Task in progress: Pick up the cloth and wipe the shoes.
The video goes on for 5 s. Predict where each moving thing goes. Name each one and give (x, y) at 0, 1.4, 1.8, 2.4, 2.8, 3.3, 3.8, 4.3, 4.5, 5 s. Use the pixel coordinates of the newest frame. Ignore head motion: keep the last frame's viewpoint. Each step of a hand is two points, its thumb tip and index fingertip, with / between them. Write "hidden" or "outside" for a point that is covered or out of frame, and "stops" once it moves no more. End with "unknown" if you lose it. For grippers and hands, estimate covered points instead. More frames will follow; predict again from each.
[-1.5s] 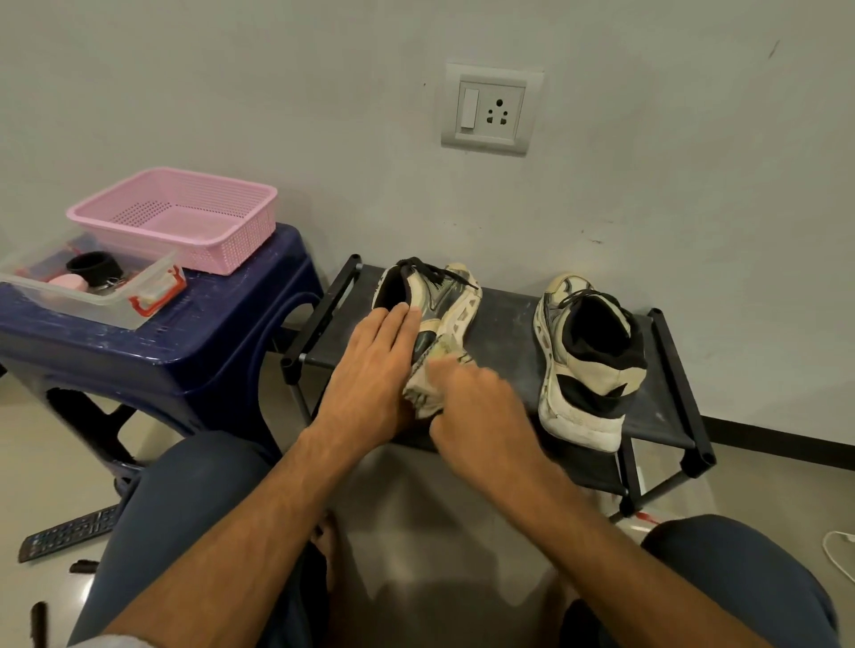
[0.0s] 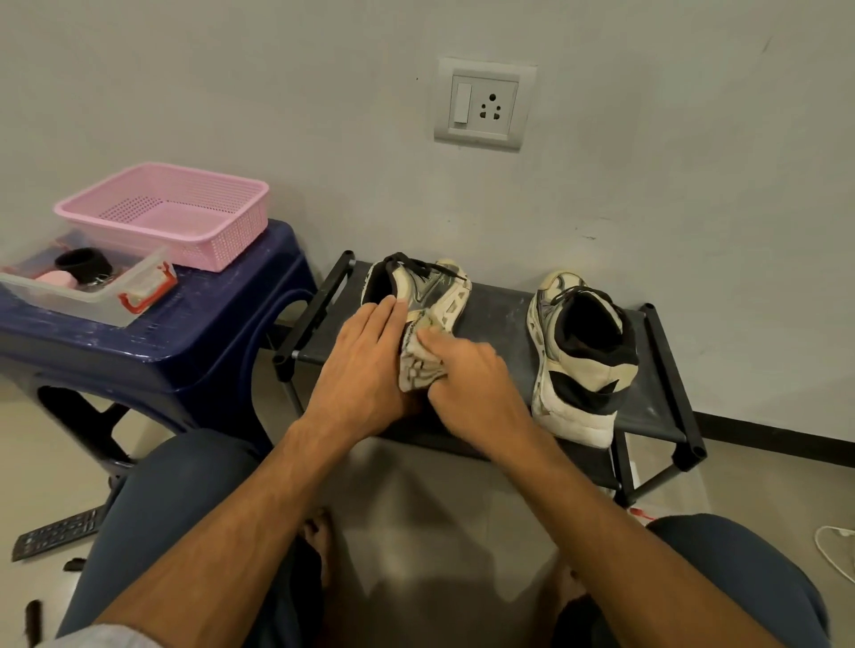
pale checked cloth: (421, 355) (414, 313) (415, 294) (423, 291) (439, 290) (431, 291) (430, 302) (426, 291) (422, 285) (429, 303)
left hand: (425, 382)/(402, 293) (419, 394)/(392, 292) (422, 397)/(401, 294) (427, 408)/(414, 305) (432, 404)/(420, 295) (441, 389)/(406, 286) (448, 389)/(407, 296) (452, 383)/(408, 283) (447, 396)/(411, 293) (447, 391)/(410, 290)
right hand: (435, 368)/(414, 328) (431, 328)/(410, 274) (430, 303)/(405, 262) (428, 292)/(405, 262) (456, 298)/(423, 270) (442, 303)/(419, 264) (442, 310)/(421, 277) (437, 295)/(411, 271) (436, 291)/(405, 265) (441, 305)/(412, 282)

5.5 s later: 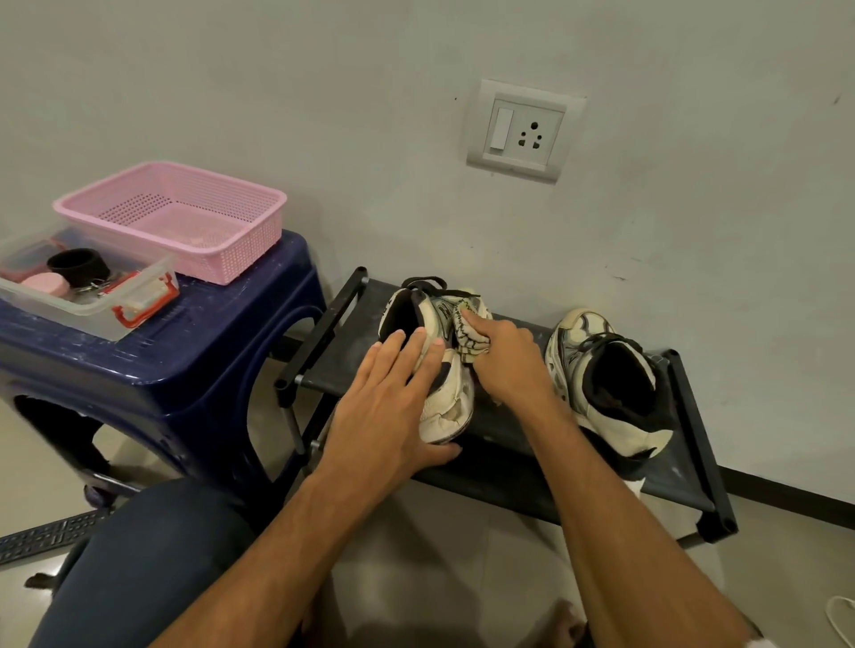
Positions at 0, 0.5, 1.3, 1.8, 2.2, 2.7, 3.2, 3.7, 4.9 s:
white and black sneaker: (430, 358) (424, 356) (421, 363) (420, 367) (422, 370) (431, 399) (428, 419) (418, 418) (417, 429)
pale checked cloth: (470, 331) (460, 338) (458, 355) (459, 359) (462, 363) (500, 349) (485, 364) (449, 380) (445, 365)
left hand: (473, 438)/(443, 321) (461, 427)/(431, 318) (412, 324)/(429, 274) (393, 339)/(442, 289) (403, 308)/(449, 289) (410, 349)/(455, 336) (395, 368)/(439, 350) (391, 359)/(432, 335) (439, 453)/(412, 332)
right hand: (483, 352)/(460, 307) (478, 359)/(459, 308) (472, 369)/(444, 319) (481, 376)/(447, 324) (482, 375)/(446, 327) (520, 372)/(487, 307) (502, 391)/(493, 323) (465, 404)/(451, 330) (439, 416)/(439, 343)

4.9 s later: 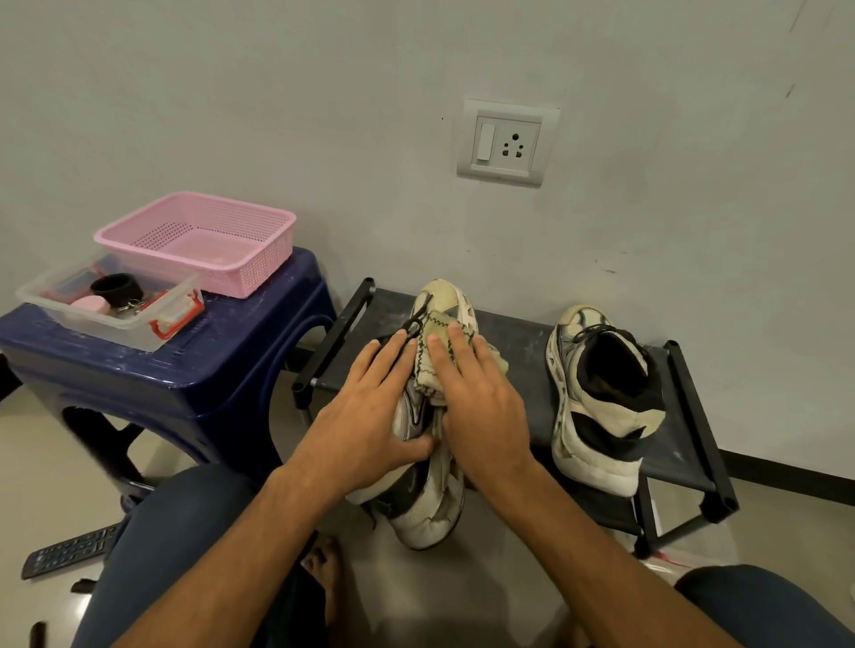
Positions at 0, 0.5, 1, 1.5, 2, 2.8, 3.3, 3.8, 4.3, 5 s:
white and black sneaker: (421, 414) (426, 418) (427, 415) (427, 412) (431, 413) (437, 416) (434, 415) (436, 416) (439, 413) (427, 409)
pale checked cloth: (445, 357) (458, 358) (438, 360) (462, 333) (464, 344) (454, 367) (477, 327) (469, 332) (492, 308) (458, 328)
left hand: (443, 436)/(413, 327) (449, 445)/(425, 331) (453, 448)/(403, 322) (464, 439)/(411, 322) (463, 437)/(419, 324) (467, 430)/(423, 327) (473, 439)/(424, 327) (474, 442)/(425, 331) (471, 443)/(433, 335) (461, 418)/(405, 325)
right hand: (442, 404)/(438, 337) (448, 410)/(442, 347) (444, 400)/(427, 353) (471, 366)/(453, 313) (466, 383)/(446, 323) (463, 400)/(442, 338) (503, 350)/(482, 293) (473, 364)/(455, 317) (509, 336)/(490, 281) (481, 361)/(450, 309)

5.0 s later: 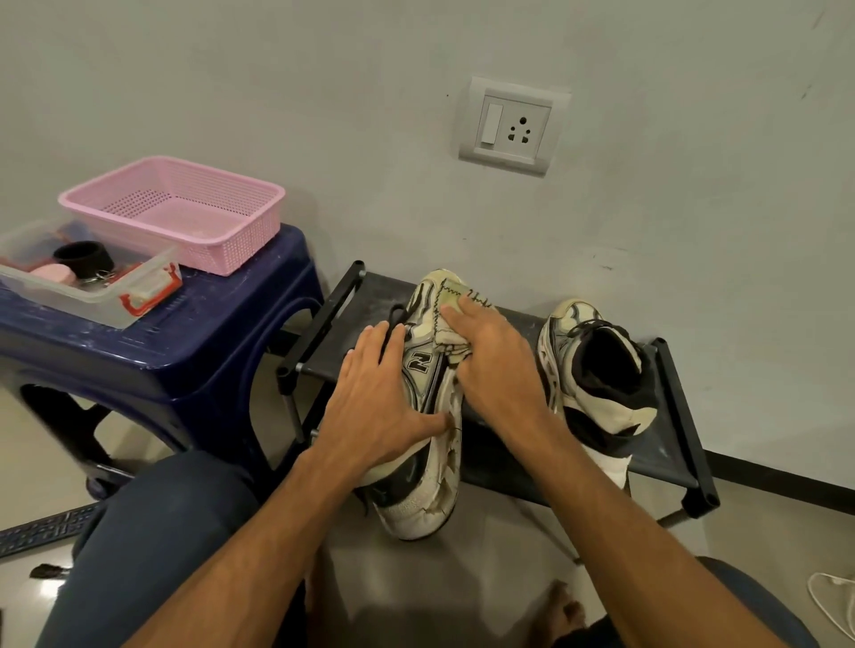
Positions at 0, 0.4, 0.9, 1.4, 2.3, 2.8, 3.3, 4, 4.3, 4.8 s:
pale checked cloth: (456, 318) (473, 371) (441, 342) (442, 360) (438, 369) (449, 352) (443, 374) (429, 383) (435, 376) (489, 361)
left hand: (455, 412)/(400, 313) (450, 401)/(379, 310) (445, 399)/(405, 308) (450, 411)/(401, 310) (447, 422)/(396, 308) (456, 426)/(403, 311) (448, 423)/(397, 311) (441, 430)/(404, 312) (444, 428)/(399, 314) (448, 428)/(405, 313)
right hand: (478, 354)/(447, 298) (495, 352)/(459, 346) (445, 378)/(433, 309) (435, 404)/(428, 344) (435, 408)/(414, 353) (456, 382)/(435, 336) (443, 398)/(418, 363) (429, 411)/(418, 358) (440, 399)/(417, 362) (506, 366)/(468, 333)

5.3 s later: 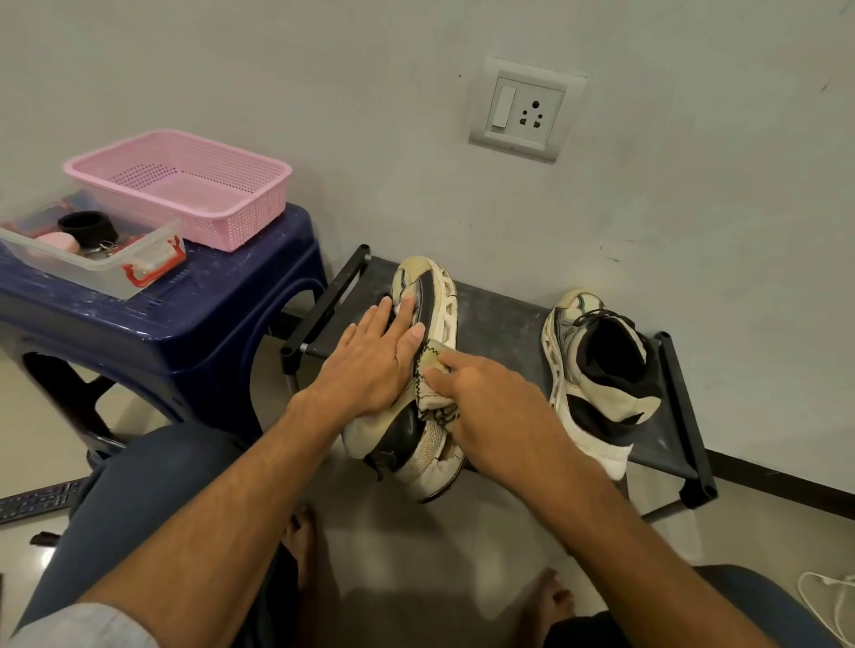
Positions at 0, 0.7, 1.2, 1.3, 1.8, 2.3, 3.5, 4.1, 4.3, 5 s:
white and black sneaker: (412, 378) (426, 378) (415, 380) (416, 379) (421, 381) (421, 379) (441, 389) stops
pale checked cloth: (433, 378) (459, 308) (442, 378) (457, 395) (469, 408) (494, 391) (474, 306) (469, 321) (473, 316) (484, 317)
left hand: (418, 328)/(409, 291) (432, 339)/(432, 298) (421, 331)/(422, 293) (424, 330)/(426, 293) (434, 334)/(440, 299) (429, 332)/(433, 298) (480, 385)/(457, 331) (474, 373)/(440, 320) (474, 379)/(441, 319) (478, 388)/(446, 329)
right hand: (442, 394)/(417, 367) (464, 321)/(453, 274) (445, 409)/(422, 358) (452, 440)/(430, 385) (446, 459)/(447, 381) (511, 415)/(478, 368) (484, 340)/(477, 279) (482, 342)/(454, 317) (488, 367)/(464, 306) (492, 375)/(473, 315)

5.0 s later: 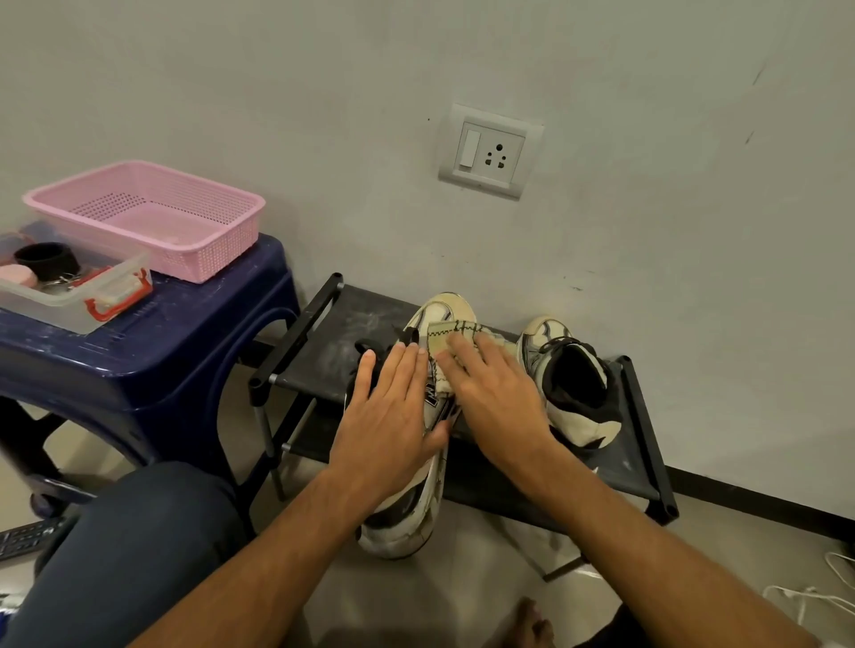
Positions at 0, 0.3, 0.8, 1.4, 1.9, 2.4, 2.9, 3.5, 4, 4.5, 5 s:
white and black sneaker: (418, 421) (415, 421) (414, 425) (419, 421) (425, 421) (430, 424) (419, 421) (423, 407) (428, 404) (417, 406) (429, 406)
pale checked cloth: (456, 347) (455, 318) (459, 320) (477, 383) (476, 389) (482, 388) (478, 384) (506, 336) (470, 335) (503, 310) (448, 364)
left hand: (450, 418)/(419, 359) (448, 420)/(420, 360) (450, 425)/(429, 358) (458, 394)/(425, 332) (409, 350)/(426, 318) (429, 419)/(432, 331) (428, 358)/(423, 344) (434, 420)/(454, 388) (434, 434)/(457, 389) (420, 428)/(453, 383) (427, 420)/(436, 373)
right hand: (464, 404)/(445, 345) (459, 356)/(443, 303) (483, 344)/(456, 297) (490, 385)/(463, 350) (492, 416)/(465, 368) (489, 406)/(464, 382) (493, 400)/(453, 389) (522, 359)/(505, 303) (501, 360)/(470, 341) (525, 344)/(505, 286) (470, 386)/(437, 346)

